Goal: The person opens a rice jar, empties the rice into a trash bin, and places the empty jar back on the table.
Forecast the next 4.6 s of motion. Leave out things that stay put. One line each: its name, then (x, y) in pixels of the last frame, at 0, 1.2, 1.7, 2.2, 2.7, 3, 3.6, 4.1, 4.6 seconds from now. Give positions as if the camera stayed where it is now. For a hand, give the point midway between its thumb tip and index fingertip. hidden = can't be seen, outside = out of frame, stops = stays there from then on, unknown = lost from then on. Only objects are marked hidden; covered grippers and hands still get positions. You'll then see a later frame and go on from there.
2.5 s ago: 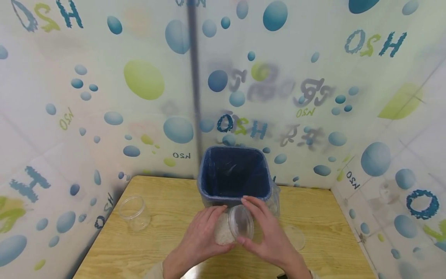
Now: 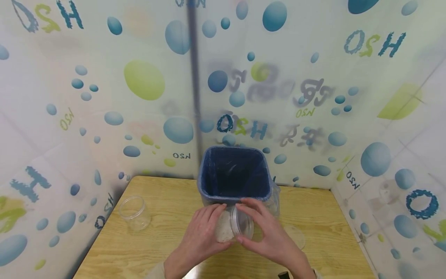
clear round jar lid: (242, 222) (243, 223) (245, 223) (256, 221) (273, 215) (282, 211) (302, 213) (311, 216) (315, 222)
right hand: (233, 221) (232, 224) (233, 225) (246, 219) (263, 213) (274, 210) (293, 209) (301, 209) (306, 216)

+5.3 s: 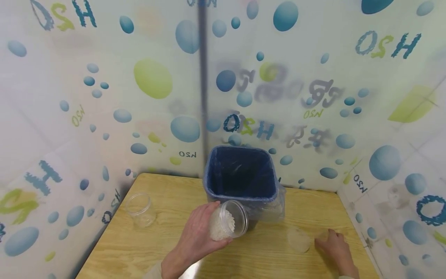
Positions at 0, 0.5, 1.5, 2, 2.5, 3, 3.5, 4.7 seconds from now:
clear plastic rice jar: (228, 221) (227, 220) (224, 220) (225, 219) (226, 219) (226, 219) (223, 217) (200, 180)
left hand: (221, 223) (220, 221) (219, 222) (219, 222) (220, 221) (219, 221) (217, 219) (194, 182)
right hand: (319, 236) (317, 237) (321, 234) (317, 216) (299, 201) (284, 186) (272, 185) (272, 185)

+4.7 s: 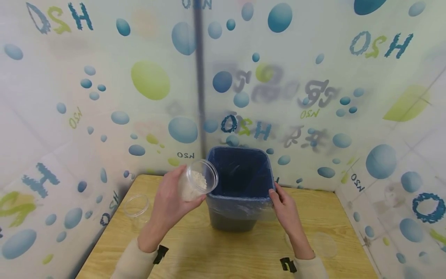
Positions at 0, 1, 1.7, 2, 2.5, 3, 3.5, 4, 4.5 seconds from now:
clear plastic rice jar: (197, 181) (204, 174) (205, 172) (205, 171) (209, 170) (210, 169) stops
left hand: (192, 182) (198, 175) (199, 173) (199, 170) (203, 171) (202, 167) (205, 168) stops

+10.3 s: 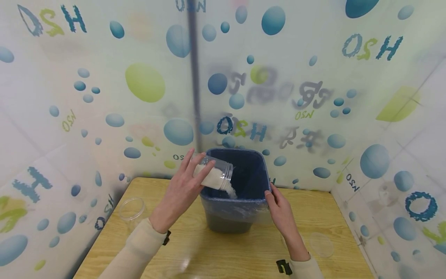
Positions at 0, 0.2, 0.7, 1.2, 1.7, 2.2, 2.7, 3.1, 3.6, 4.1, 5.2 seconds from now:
clear plastic rice jar: (214, 173) (214, 173) (215, 174) (216, 174) (214, 171) (218, 174) (216, 173) (215, 170) (222, 178) stops

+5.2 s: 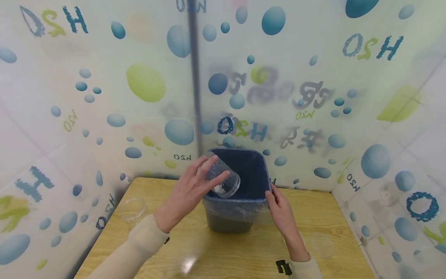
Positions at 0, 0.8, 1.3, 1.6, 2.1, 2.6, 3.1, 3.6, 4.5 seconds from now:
clear plastic rice jar: (221, 176) (222, 178) (220, 173) (219, 172) (217, 172) (212, 172) (208, 175) (194, 176) (172, 197)
left hand: (210, 175) (210, 174) (210, 171) (209, 172) (207, 170) (205, 174) (198, 175) (186, 179) (171, 198)

